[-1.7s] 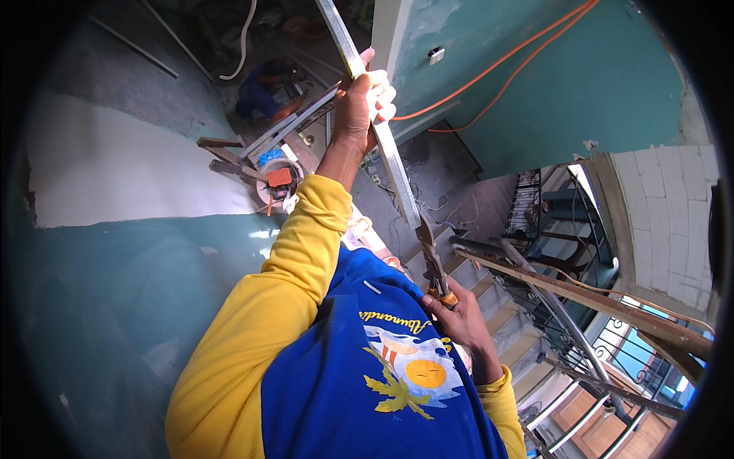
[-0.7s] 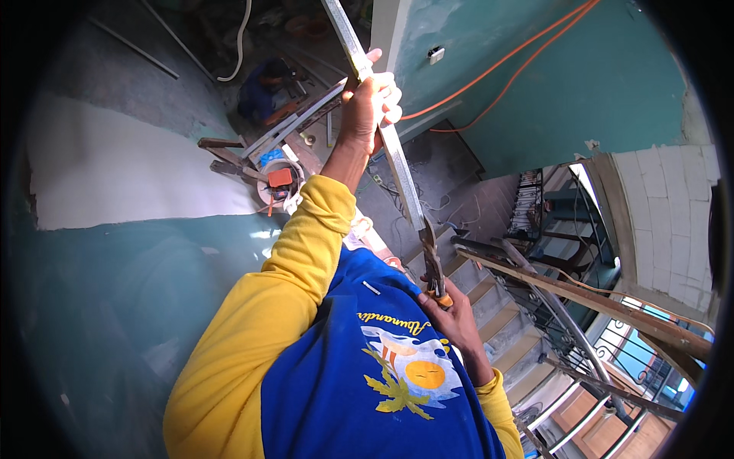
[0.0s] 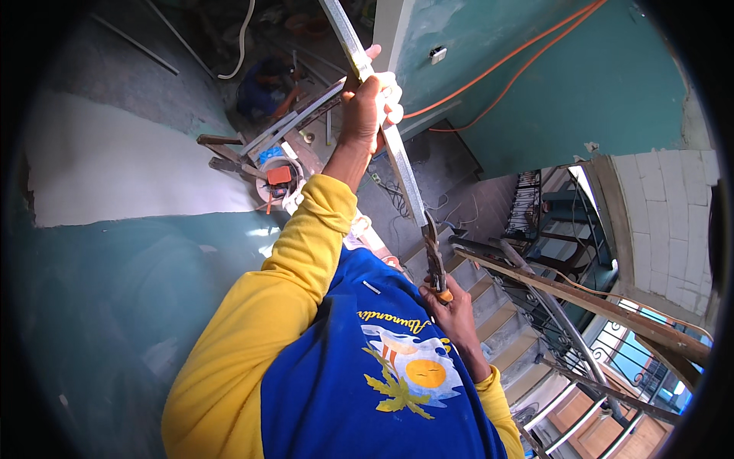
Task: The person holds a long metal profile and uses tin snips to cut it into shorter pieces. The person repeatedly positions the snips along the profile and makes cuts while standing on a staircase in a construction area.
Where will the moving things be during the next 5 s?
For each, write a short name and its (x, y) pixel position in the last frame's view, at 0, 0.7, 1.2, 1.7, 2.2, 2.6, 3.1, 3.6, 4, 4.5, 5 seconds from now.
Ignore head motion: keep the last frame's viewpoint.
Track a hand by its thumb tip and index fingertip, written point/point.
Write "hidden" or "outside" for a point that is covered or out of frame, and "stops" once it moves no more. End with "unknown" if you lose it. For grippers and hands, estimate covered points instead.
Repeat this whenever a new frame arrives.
long silver metal profile: (383, 115) (386, 116) (389, 114) (374, 109) (371, 115) (371, 115) (374, 114) (374, 117) (371, 116) (376, 119) (362, 130)
tin snips with orange handles: (436, 260) (436, 265) (439, 258) (440, 273) (432, 271) (431, 271) (431, 262) (429, 265) (428, 265) (426, 272) (420, 290)
left hand: (385, 72)/(376, 49) (387, 75)/(382, 55) (380, 64)/(370, 64) (341, 59)/(359, 66) (337, 57)/(366, 56) (338, 54)/(367, 52) (341, 53)/(371, 52) (343, 55)/(371, 54) (338, 59)/(365, 53) (354, 56)/(352, 63) (350, 68)/(352, 90)
right hand: (422, 292)/(429, 279) (423, 294)/(431, 288) (428, 286)/(440, 273) (424, 306)/(433, 283) (425, 309)/(428, 285) (424, 305)/(427, 287) (421, 298)/(424, 279) (419, 299)/(424, 283) (415, 298)/(420, 287) (410, 304)/(422, 279) (412, 326)/(419, 299)

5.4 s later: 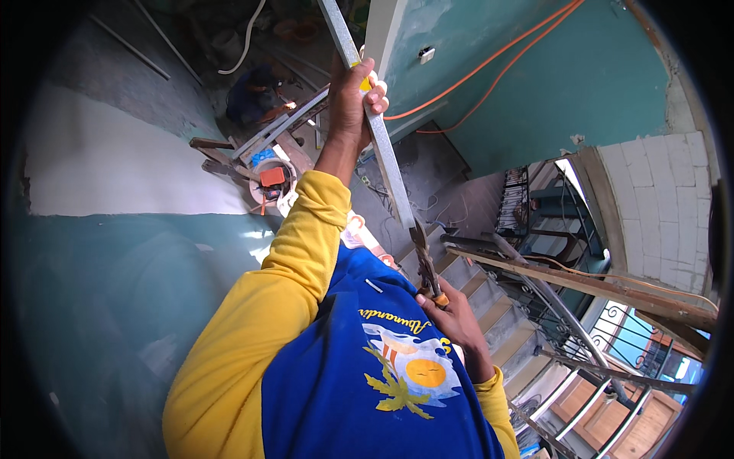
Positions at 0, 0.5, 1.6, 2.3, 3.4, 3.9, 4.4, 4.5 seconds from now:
long silver metal profile: (374, 114) (377, 114) (374, 113) (382, 112) (374, 108) (373, 106) (365, 103) (360, 105)
tin snips with orange handles: (425, 263) (426, 261) (427, 258) (430, 263) (452, 235) (443, 232) (461, 235) (463, 229)
left hand: (368, 61)/(365, 72) (375, 63)/(365, 55) (369, 59)/(364, 71) (380, 59)/(370, 61) (381, 60)/(369, 62) (385, 67)/(374, 62) (376, 57)/(367, 42) (370, 65)/(354, 35)
right hand: (418, 299)/(421, 277) (417, 296)/(421, 273) (417, 292)/(420, 279) (421, 300)/(427, 277) (465, 258)/(476, 219) (447, 265)/(456, 216) (454, 274)/(470, 222) (456, 270)/(476, 218)

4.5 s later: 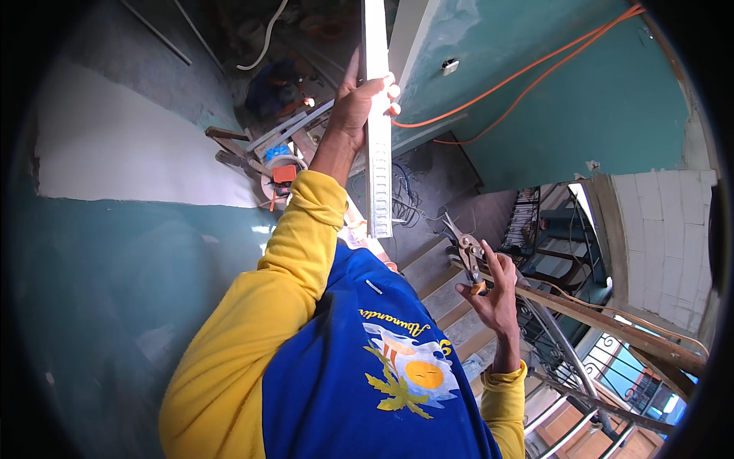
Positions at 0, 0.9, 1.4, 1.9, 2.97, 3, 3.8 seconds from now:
long silver metal profile: (378, 119) (384, 121) (386, 119) (394, 127) (375, 119) (374, 120) (368, 105)
tin snips with orange handles: (469, 254) (449, 257) (444, 254) (439, 266) (428, 285) (424, 283) (398, 264)
left hand: (393, 79)/(379, 45) (393, 101)/(370, 65) (394, 107)/(379, 73) (400, 115)/(394, 78) (377, 108)/(377, 77) (377, 106)/(379, 76) (371, 105)/(374, 67)
right hand: (458, 292)/(483, 244) (477, 286)/(474, 243) (473, 283)/(466, 245) (444, 307)/(450, 252) (435, 329)/(429, 280) (434, 326)/(426, 279) (426, 302)/(398, 261)

